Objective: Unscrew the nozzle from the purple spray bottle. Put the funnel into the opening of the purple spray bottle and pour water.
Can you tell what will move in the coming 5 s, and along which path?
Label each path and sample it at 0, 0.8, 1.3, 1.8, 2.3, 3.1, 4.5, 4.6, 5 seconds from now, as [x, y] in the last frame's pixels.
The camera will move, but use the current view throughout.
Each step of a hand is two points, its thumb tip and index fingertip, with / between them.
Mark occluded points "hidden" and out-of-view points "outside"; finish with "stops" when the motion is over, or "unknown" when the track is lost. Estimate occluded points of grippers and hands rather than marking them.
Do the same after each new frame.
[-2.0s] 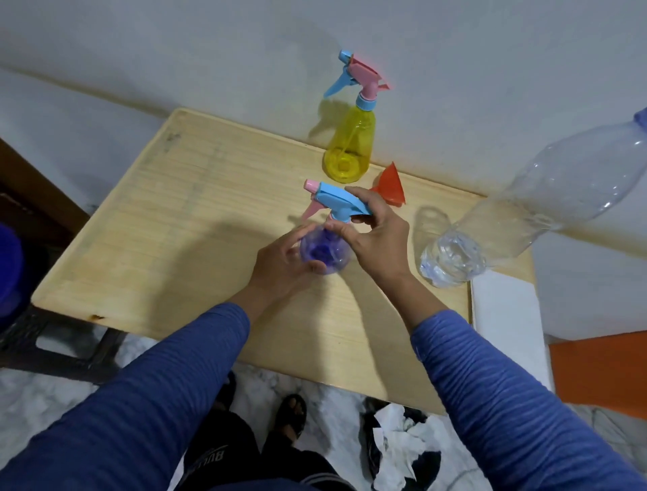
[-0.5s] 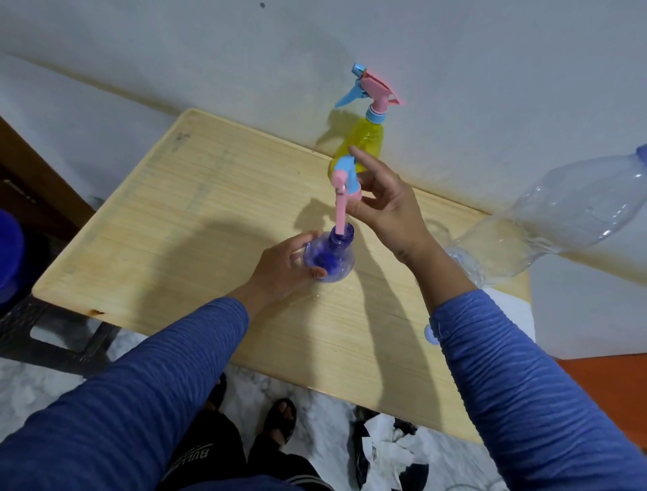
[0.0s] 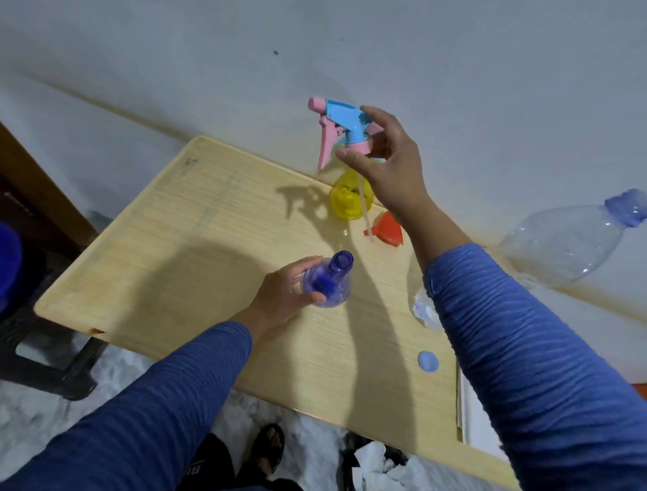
blue spray nozzle with pink trigger: [346, 120] [349, 244] stops
red plastic funnel: [387, 229] [387, 229] [392, 223] [381, 204] [357, 237] [353, 247] stops
large clear plastic water bottle: [546, 251] [546, 251] [546, 251] [546, 251] [546, 251] [546, 251] [467, 249] [461, 268] [482, 303]
left hand: [326, 299]/[324, 259] [331, 299]/[325, 258] [330, 298]/[325, 258] [333, 300]/[329, 260] [326, 302]/[323, 260] [323, 298]/[317, 256] [334, 303]/[310, 269] stops
right hand: [339, 153]/[360, 115] [371, 236]/[387, 223] [395, 230]/[406, 219] [398, 216]/[404, 194] [371, 258]/[365, 240] [384, 274]/[376, 243] [440, 262]/[498, 190] [434, 278]/[470, 199] [452, 309]/[440, 235]

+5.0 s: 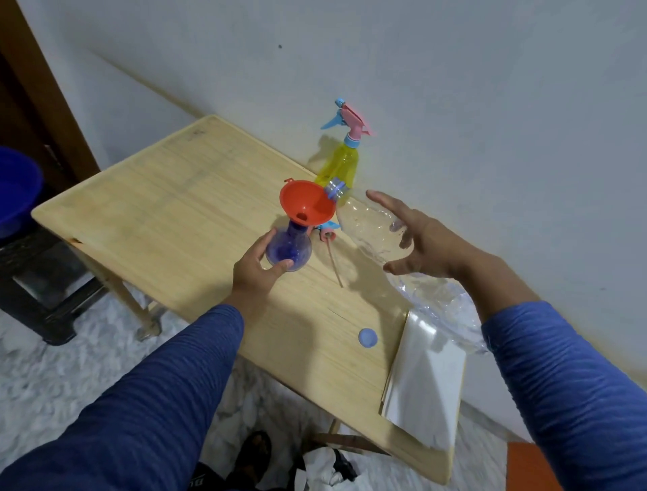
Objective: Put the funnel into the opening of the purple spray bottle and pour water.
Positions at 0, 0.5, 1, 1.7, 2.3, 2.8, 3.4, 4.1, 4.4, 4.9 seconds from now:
red plastic funnel: [307, 203] [307, 203] [307, 203] [307, 203] [307, 203] [307, 203] [307, 203] [313, 194] [310, 194] [318, 182]
large clear plastic water bottle: [402, 258] [405, 255] [405, 247] [408, 243] [405, 226] [441, 229] [451, 233] stops
right hand: [382, 268]/[370, 188] [388, 265]/[360, 190] [395, 261]/[358, 187] [400, 259]/[362, 190] [385, 235]/[428, 162] [405, 234]/[501, 213] [308, 238]/[338, 215] [309, 215]/[323, 205] [307, 214]/[323, 203] [319, 199]/[330, 192]

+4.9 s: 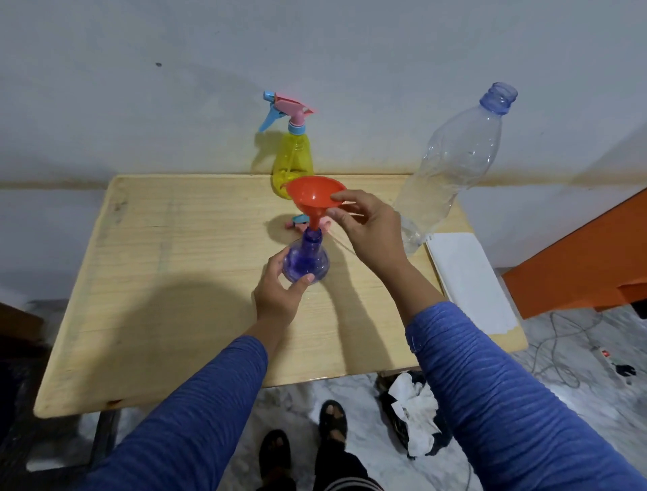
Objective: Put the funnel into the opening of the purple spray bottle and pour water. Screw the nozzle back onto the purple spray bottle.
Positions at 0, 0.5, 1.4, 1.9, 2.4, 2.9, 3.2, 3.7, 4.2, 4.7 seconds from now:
blue spray nozzle with pink trigger: [302, 221] [302, 221] [301, 228] [299, 125] [314, 102] [292, 212] [291, 212] [295, 202] [299, 203] [311, 207]
red plastic funnel: [315, 195] [334, 179] [336, 187] stops
right hand: [328, 211]/[332, 197] [341, 185]/[343, 184] [319, 223]/[325, 209] [330, 142]/[344, 95] [331, 138]/[350, 105] [311, 232]/[329, 179] [307, 232]/[311, 186] [312, 238]/[304, 212] [316, 234]/[303, 217] [315, 238]/[301, 223]

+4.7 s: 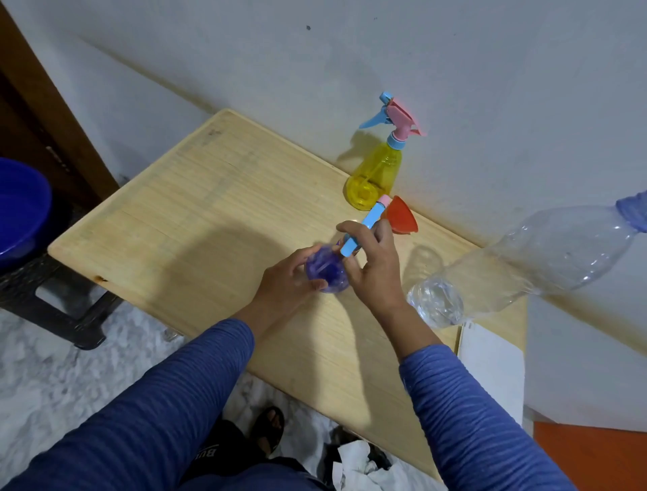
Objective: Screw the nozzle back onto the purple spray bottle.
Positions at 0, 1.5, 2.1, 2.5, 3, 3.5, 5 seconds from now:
purple spray bottle: [329, 268] [329, 267] [330, 268] [330, 268] [330, 267] [331, 267] [347, 268]
blue spray nozzle with pink trigger: [367, 224] [367, 226] [368, 222] [364, 226] [365, 228] [363, 226] [368, 186]
left hand: [326, 280]/[319, 244] [324, 284]/[320, 247] [326, 283]/[318, 247] [325, 284]/[319, 248] [326, 283]/[320, 246] [326, 283]/[319, 246] [272, 265]/[249, 242]
right hand: [347, 249]/[342, 226] [344, 249]/[358, 202] [340, 244]/[349, 209] [346, 246]/[359, 202] [340, 245]/[356, 209] [342, 247]/[362, 200] [355, 195]/[364, 161]

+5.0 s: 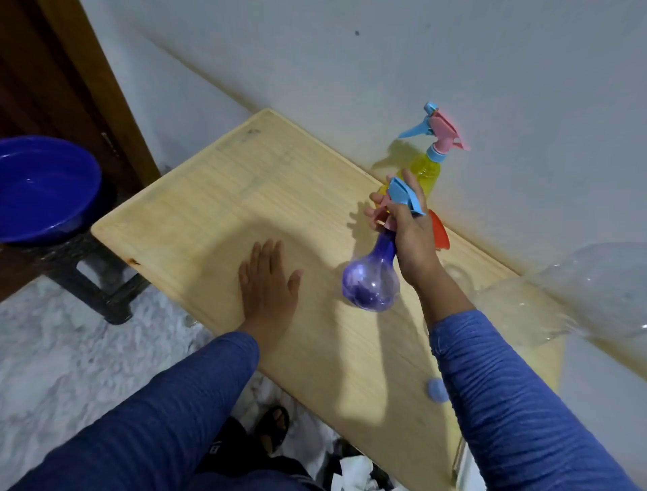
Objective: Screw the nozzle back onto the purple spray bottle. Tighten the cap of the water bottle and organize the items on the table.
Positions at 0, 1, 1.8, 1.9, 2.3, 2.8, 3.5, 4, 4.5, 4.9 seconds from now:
purple spray bottle: [371, 279] [360, 289] [345, 268] [346, 269] [338, 223] [345, 169] [351, 163] stops
blue spray nozzle with pink trigger: [402, 197] [366, 206] [366, 227] [369, 226] [360, 168] [360, 112] [366, 110] stops
left hand: [295, 267]/[276, 242] [291, 270]/[265, 246] [325, 277]/[324, 245] [331, 275]/[332, 243] [321, 223]/[327, 199] [328, 171]/[334, 147] [334, 172]/[331, 140] [303, 170]/[307, 139] [399, 139]/[411, 95] [470, 263]/[497, 191]
right hand: [388, 206]/[401, 172] [362, 201]/[356, 189] [344, 278]/[367, 255] [339, 282]/[365, 259] [331, 232]/[358, 213] [345, 175]/[363, 161] [341, 174]/[376, 154] [344, 188]/[370, 189] [437, 147]/[490, 150] [542, 292]/[606, 303]

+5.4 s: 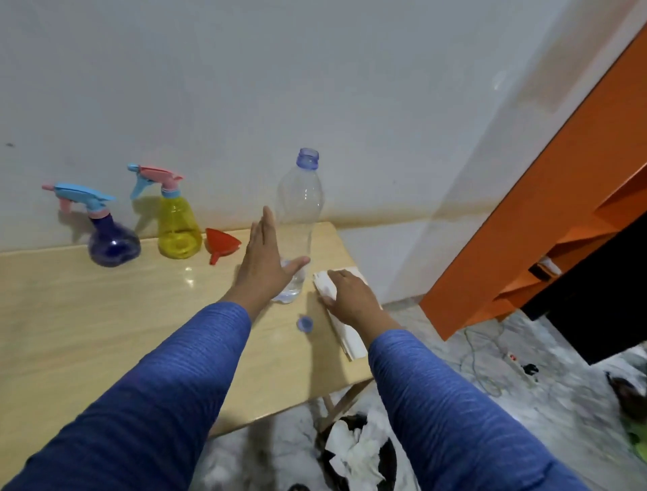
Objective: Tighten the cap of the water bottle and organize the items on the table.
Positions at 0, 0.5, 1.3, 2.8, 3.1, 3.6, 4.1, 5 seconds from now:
red plastic funnel: [220, 244] [220, 244] [220, 244] [220, 244] [220, 244] [220, 244] [229, 241] [241, 233]
large clear plastic water bottle: [297, 223] [295, 221] [304, 224] [304, 225] [308, 225] [297, 224] [282, 210] [293, 173]
blue bottle cap: [304, 324] [304, 322] [321, 142] [306, 157] [308, 165] [303, 161] [304, 152] [305, 121]
left hand: [309, 255]/[263, 205] [310, 249]/[264, 210] [326, 192]/[285, 166] [322, 208]/[285, 166] [307, 246]/[283, 191] [290, 253]/[274, 206] [223, 243]/[237, 225] [240, 235]/[229, 220]
right hand: [321, 294]/[331, 270] [303, 323]/[296, 313] [321, 150]/[314, 138] [299, 158]/[301, 152] [308, 205]/[313, 170] [291, 238]/[315, 192] [272, 221]/[306, 186] [285, 186]/[309, 156]

